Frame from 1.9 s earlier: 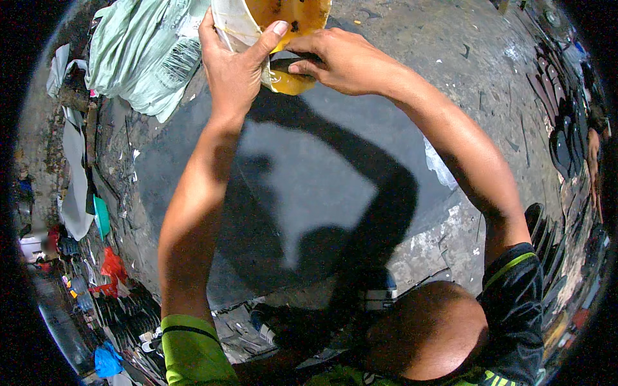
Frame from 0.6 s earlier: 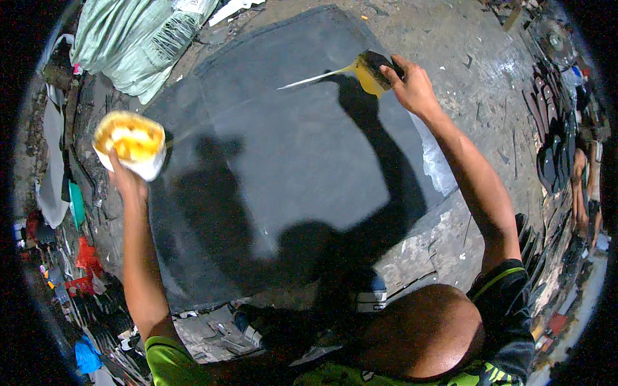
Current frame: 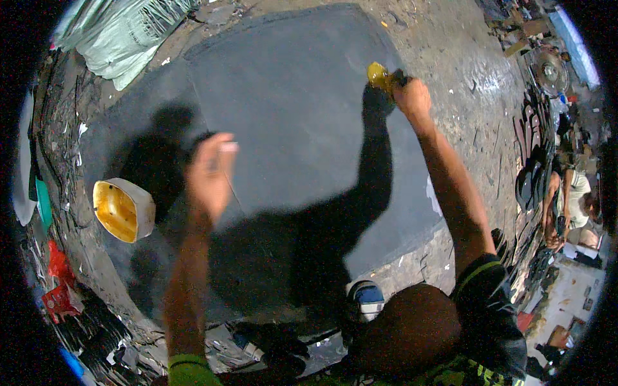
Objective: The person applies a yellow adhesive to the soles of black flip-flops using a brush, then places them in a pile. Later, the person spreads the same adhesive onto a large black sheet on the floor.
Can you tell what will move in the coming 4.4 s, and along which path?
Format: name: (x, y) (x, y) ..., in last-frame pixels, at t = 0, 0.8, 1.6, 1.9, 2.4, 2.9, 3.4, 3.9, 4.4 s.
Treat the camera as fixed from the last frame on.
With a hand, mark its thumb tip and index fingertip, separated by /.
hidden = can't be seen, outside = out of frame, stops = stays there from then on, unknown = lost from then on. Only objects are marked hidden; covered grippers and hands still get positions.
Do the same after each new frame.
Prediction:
flat black glue spreader: (385, 79) (359, 11) (210, 46) (195, 52) (227, 117) (241, 109) (265, 44) (376, 55) (345, 47)
left hand: (219, 150)/(216, 137) (281, 141)/(270, 128) (284, 134)/(274, 128) (280, 130)/(274, 126) (180, 169)/(173, 157) (197, 152)/(183, 130) (194, 166)/(180, 135) stops
right hand: (393, 80)/(404, 86) (360, 7)/(367, 13) (212, 52)/(225, 45) (200, 56)/(204, 49) (243, 112)/(233, 109) (260, 99)/(265, 93) (278, 41)/(266, 43) (391, 55)/(380, 53) (341, 41)/(347, 45)

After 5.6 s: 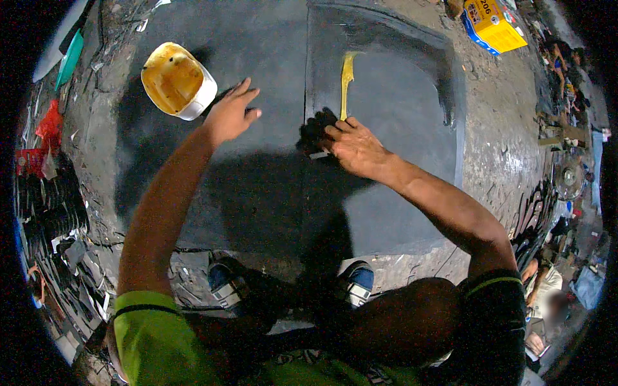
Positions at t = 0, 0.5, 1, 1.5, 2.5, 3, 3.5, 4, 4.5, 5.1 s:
flat black glue spreader: (323, 151) (363, 54) (450, 109) (398, 73) (444, 206) (436, 133) (428, 235) (484, 117) (454, 107) (433, 234)
left hand: (257, 114)/(256, 89) (250, 148)/(253, 115) (242, 148)/(247, 114) (245, 148)/(249, 112) (242, 141)/(245, 117) (285, 179)/(282, 169) (290, 148)/(281, 146) (286, 153)/(278, 149) (287, 157)/(276, 154) (288, 150)/(283, 146)
right hand: (340, 147)/(329, 141) (374, 55)/(357, 50) (460, 114)/(449, 106) (403, 83)/(408, 79) (456, 210)/(452, 202) (447, 147)/(444, 138) (433, 245)/(434, 230) (484, 125)/(485, 124) (462, 117)/(458, 109) (442, 246)/(441, 234)

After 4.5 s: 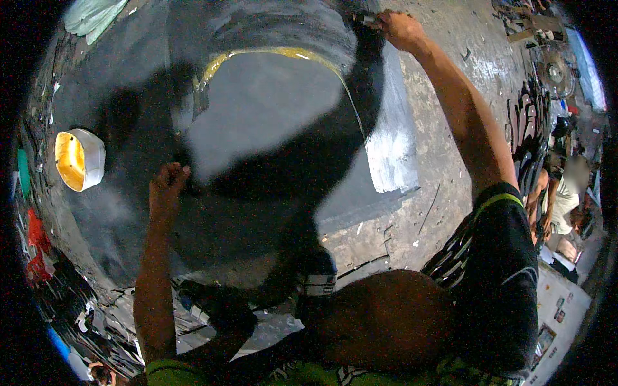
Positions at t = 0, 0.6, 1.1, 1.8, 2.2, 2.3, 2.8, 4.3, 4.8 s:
flat black glue spreader: (367, 21) (400, 180) (393, 101) (179, 80) (198, 81) (210, 79) (185, 113) (213, 201) (251, 37)
left hand: (187, 170)/(181, 169) (184, 163)/(182, 159) (189, 167)/(190, 162) (205, 207)/(200, 195) (210, 209)/(208, 202) (214, 205)/(212, 200) (190, 159)/(186, 152) (122, 293)/(118, 284) (129, 310)/(123, 300)
right hand: (381, 28)/(374, 21) (417, 191)/(410, 177) (389, 102)/(396, 102) (191, 88)/(192, 76) (204, 92)/(201, 84) (219, 85)/(220, 74) (192, 117)/(189, 106) (227, 206)/(214, 200) (243, 43)/(260, 35)

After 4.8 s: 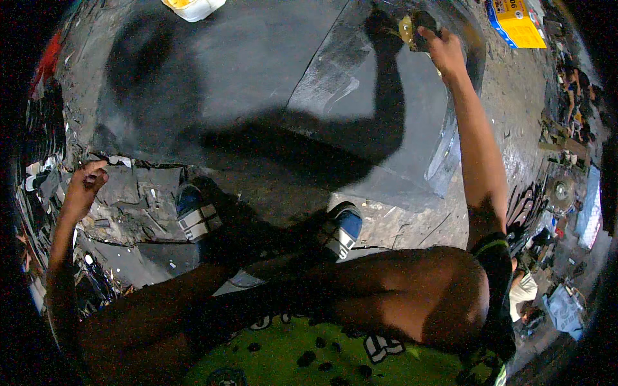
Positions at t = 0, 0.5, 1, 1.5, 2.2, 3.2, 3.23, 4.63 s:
flat black glue spreader: (418, 31) (357, 59) (328, 136) (430, 48) (339, 137) (420, 57) (425, 58) (436, 167)
left hand: (103, 178)/(103, 163) (111, 167)/(112, 152) (123, 131)/(126, 115) (110, 160)/(111, 145) (141, 104)/(145, 91) (126, 134)/(128, 120) (130, 127)/(133, 114) (148, 107)/(154, 94)
right hand: (416, 31)/(420, 34) (367, 72)/(364, 59) (335, 150)/(327, 141) (430, 49)/(434, 49) (355, 151)/(346, 134) (421, 57)/(427, 51) (424, 59)/(429, 49) (445, 179)/(443, 164)

